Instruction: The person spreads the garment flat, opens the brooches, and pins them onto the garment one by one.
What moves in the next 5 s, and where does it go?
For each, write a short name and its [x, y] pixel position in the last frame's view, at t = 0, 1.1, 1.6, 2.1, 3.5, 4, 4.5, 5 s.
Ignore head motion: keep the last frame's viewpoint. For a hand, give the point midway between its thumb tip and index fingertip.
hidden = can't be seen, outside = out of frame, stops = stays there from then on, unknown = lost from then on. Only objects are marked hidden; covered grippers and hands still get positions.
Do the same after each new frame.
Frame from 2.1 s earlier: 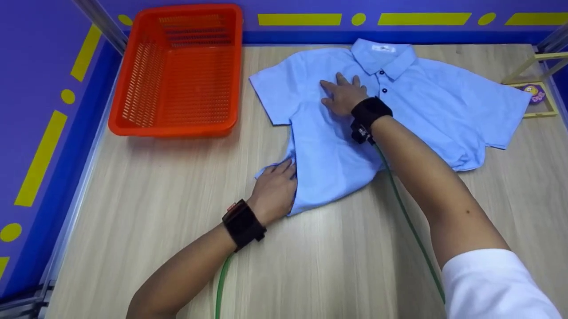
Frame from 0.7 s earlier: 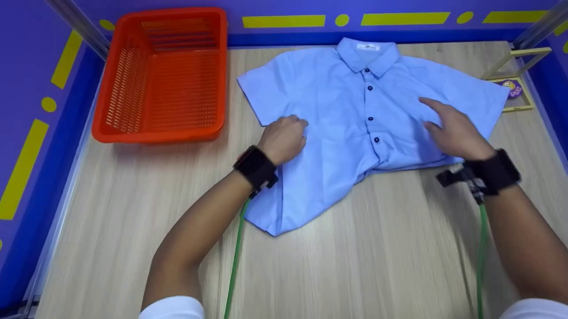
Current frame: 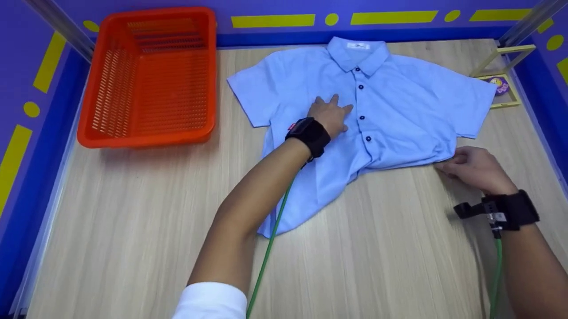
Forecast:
light blue short-sleeved shirt: [364, 140] [363, 143] [362, 152] [363, 154] [361, 155] [350, 151] stops
left hand: [352, 121] [349, 125] [348, 124] [348, 124] [347, 123] [334, 117] [330, 116] [313, 122]
right hand: [444, 164] [440, 164] [464, 184] [473, 191] [389, 230] [407, 257] [435, 263] [409, 199]

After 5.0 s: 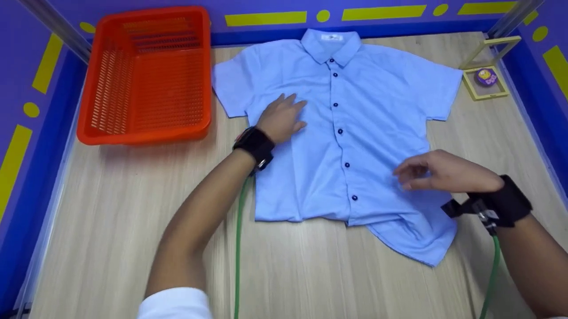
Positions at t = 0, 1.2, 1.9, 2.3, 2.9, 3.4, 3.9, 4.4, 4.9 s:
light blue short-sleeved shirt: [343, 144] [342, 145] [339, 147] [339, 147] [339, 149] [339, 149] [340, 152] [346, 156] [348, 161]
left hand: [308, 116] [278, 196] [268, 216] [266, 223] [269, 226] [270, 230] [264, 234] [265, 238] [259, 244]
right hand: [402, 187] [337, 106] [336, 106] [336, 106] [355, 114] [430, 161] [443, 183] [446, 197] [458, 207]

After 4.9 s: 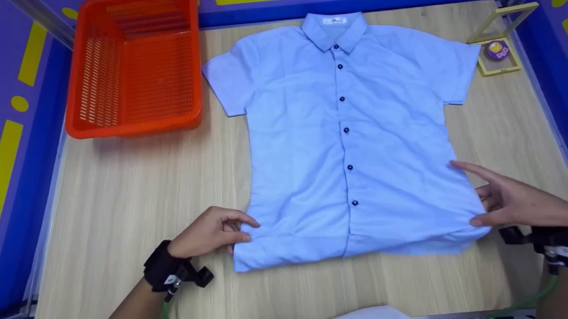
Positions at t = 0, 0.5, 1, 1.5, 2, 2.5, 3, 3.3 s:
left hand: [258, 234] [261, 163] [263, 93] [258, 97] [256, 97] [256, 98] [266, 90] [297, 76]
right hand: [463, 192] [442, 130] [416, 75] [402, 73] [407, 73] [410, 73] [436, 61] [485, 50]

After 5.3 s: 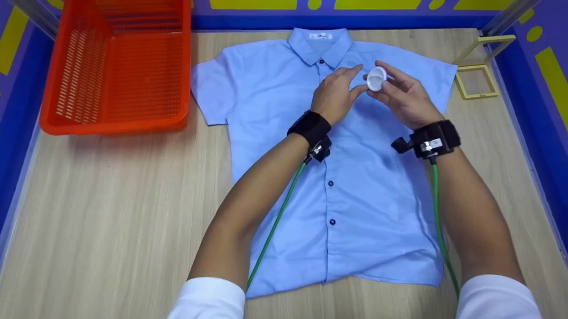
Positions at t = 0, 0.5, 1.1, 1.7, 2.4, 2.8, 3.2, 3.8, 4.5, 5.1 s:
round purple badge with white back: [376, 79] [370, 83] [365, 91] [365, 94] [364, 95] [366, 93] [393, 81] [384, 86] [376, 75] [374, 74]
left hand: [367, 81] [366, 82] [361, 90] [360, 93] [359, 93] [361, 90] [363, 82] [357, 88] [363, 82] [363, 81]
right hand: [382, 76] [375, 80] [366, 94] [365, 96] [364, 97] [371, 92] [396, 86] [386, 88] [380, 80] [377, 79]

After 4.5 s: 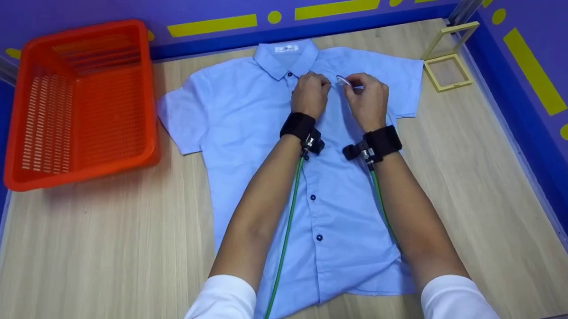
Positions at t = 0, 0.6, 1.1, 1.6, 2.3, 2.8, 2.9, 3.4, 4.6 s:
right hand: [349, 85] [347, 84] [345, 85] [346, 85] [345, 86] [345, 87] [345, 88] [343, 84] [338, 90]

